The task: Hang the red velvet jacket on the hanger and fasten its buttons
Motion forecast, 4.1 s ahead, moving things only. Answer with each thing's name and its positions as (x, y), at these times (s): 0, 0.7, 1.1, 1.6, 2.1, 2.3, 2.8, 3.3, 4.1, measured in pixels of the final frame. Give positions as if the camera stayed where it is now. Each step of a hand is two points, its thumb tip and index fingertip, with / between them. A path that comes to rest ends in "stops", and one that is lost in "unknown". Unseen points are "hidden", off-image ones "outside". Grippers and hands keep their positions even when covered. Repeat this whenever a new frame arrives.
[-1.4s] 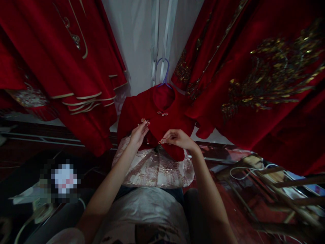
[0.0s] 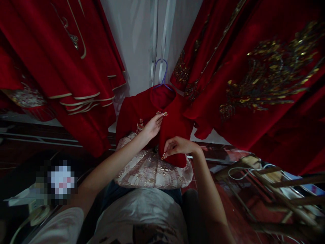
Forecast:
red velvet jacket: (155, 125) (156, 124) (156, 124) (155, 120) (157, 106) (159, 103) (160, 102) (159, 107) (127, 134)
pink brocade dress: (153, 169) (153, 169) (153, 169) (153, 169) (153, 169) (153, 169) (153, 169) (153, 169) (153, 151)
left hand: (162, 115)/(162, 114) (163, 115)/(160, 116) (162, 115)/(159, 115) (154, 117)/(149, 109) (145, 113)/(136, 102) (143, 110)/(135, 100) (131, 109)/(132, 100) (131, 113)/(131, 103) (123, 114)/(122, 119)
right hand: (167, 156)/(164, 153) (168, 141)/(166, 140) (168, 141)/(166, 140) (160, 112)/(166, 107) (176, 104)/(184, 103) (188, 94)/(187, 98) (195, 94)/(198, 94) (198, 98)/(198, 107) (201, 120)/(199, 122)

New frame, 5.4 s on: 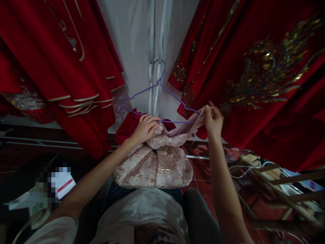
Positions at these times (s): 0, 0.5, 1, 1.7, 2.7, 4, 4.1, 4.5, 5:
red velvet jacket: (128, 127) (128, 127) (128, 127) (128, 127) (140, 109) (144, 111) (143, 111) (150, 111) (152, 117)
pink brocade dress: (155, 153) (152, 152) (152, 150) (152, 149) (153, 149) (150, 166) stops
left hand: (159, 126)/(160, 127) (141, 110)/(143, 111) (115, 110)/(116, 114) (122, 99)/(127, 100) (142, 89)/(142, 92) (145, 100)/(146, 102) (145, 100)/(145, 102) (148, 105)/(146, 105) (146, 105)/(146, 105)
right hand: (208, 107)/(203, 107) (186, 97)/(184, 100) (186, 98)/(186, 99) (187, 100)/(186, 101) (186, 103)/(185, 105) (178, 98)/(177, 92) (187, 96)/(186, 92) (198, 108)/(207, 105) (155, 119)/(159, 115)

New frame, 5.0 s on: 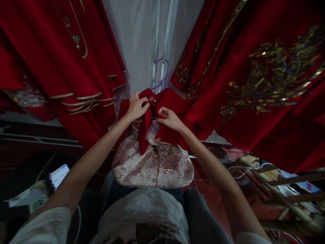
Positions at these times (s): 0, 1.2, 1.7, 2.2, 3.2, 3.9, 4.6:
left hand: (149, 104)/(149, 104) (152, 125)/(154, 121) (159, 124)/(159, 121) (159, 124)/(160, 122) (163, 139)/(162, 135) (146, 130)/(142, 125) (144, 126)/(143, 124)
right hand: (158, 119)/(162, 114) (161, 122)/(163, 119) (162, 121)/(162, 118) (162, 122)/(162, 117) (170, 129)/(171, 126) (156, 139)/(158, 135) (151, 140)/(150, 136)

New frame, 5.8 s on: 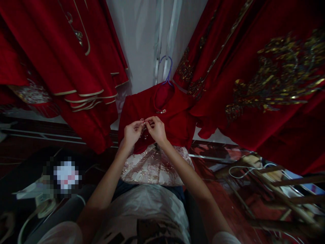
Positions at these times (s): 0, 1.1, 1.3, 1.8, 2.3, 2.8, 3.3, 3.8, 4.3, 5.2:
left hand: (144, 125)/(144, 123) (150, 142)/(149, 140) (151, 144)/(150, 141) (151, 144)/(151, 142) (153, 144)/(152, 142) (151, 143)/(151, 141) (153, 146)/(152, 143) (151, 144)/(150, 141) (154, 145)/(153, 144) (152, 138)/(150, 137)
right hand: (148, 122)/(145, 121) (155, 143)/(156, 141) (155, 139)/(156, 137) (158, 144)/(159, 142) (156, 144)/(157, 141) (155, 143)/(155, 140) (155, 142)/(155, 140) (161, 135)/(161, 135) (157, 144)/(158, 143) (159, 145)/(159, 145)

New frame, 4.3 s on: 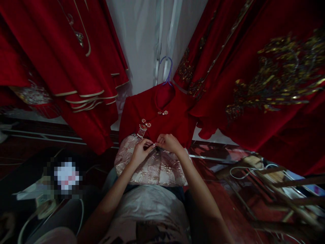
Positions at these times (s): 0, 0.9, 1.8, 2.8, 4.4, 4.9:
red velvet jacket: (159, 119) (159, 119) (160, 119) (162, 118) (160, 99) (157, 104)
left hand: (154, 145)/(153, 144) (152, 139)/(150, 137) (154, 123)/(154, 122) (164, 115)/(165, 115) unknown
right hand: (157, 145)/(158, 143) (159, 146)/(159, 145) (164, 150)/(164, 149) (168, 129)/(168, 126) (189, 93)/(194, 93) (188, 94)/(193, 103)

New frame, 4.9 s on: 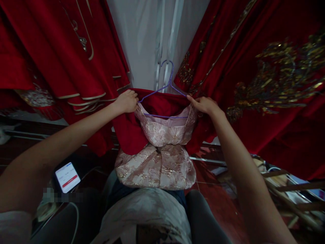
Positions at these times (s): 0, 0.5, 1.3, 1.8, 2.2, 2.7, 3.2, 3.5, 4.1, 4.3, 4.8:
red velvet jacket: (158, 107) (140, 121) (134, 136) stops
pink brocade dress: (158, 149) (158, 149) (157, 149) (157, 156) (160, 154) (160, 153) (159, 151) (158, 149) stops
left hand: (138, 106)/(137, 103) (135, 104)/(136, 106) (126, 114)/(126, 115) (166, 121)/(165, 123) (165, 129)/(164, 130) (167, 129)/(167, 130) (139, 108)/(138, 108) (121, 109)/(122, 109) (141, 96)/(140, 97) (134, 92)/(137, 94) (136, 122)/(137, 120)
right hand: (188, 97)/(194, 105) (190, 106)/(193, 112) (200, 114)/(201, 117) (183, 125)/(182, 127) (209, 120)/(207, 122) (199, 102)/(197, 104) (193, 100)/(193, 102) stops

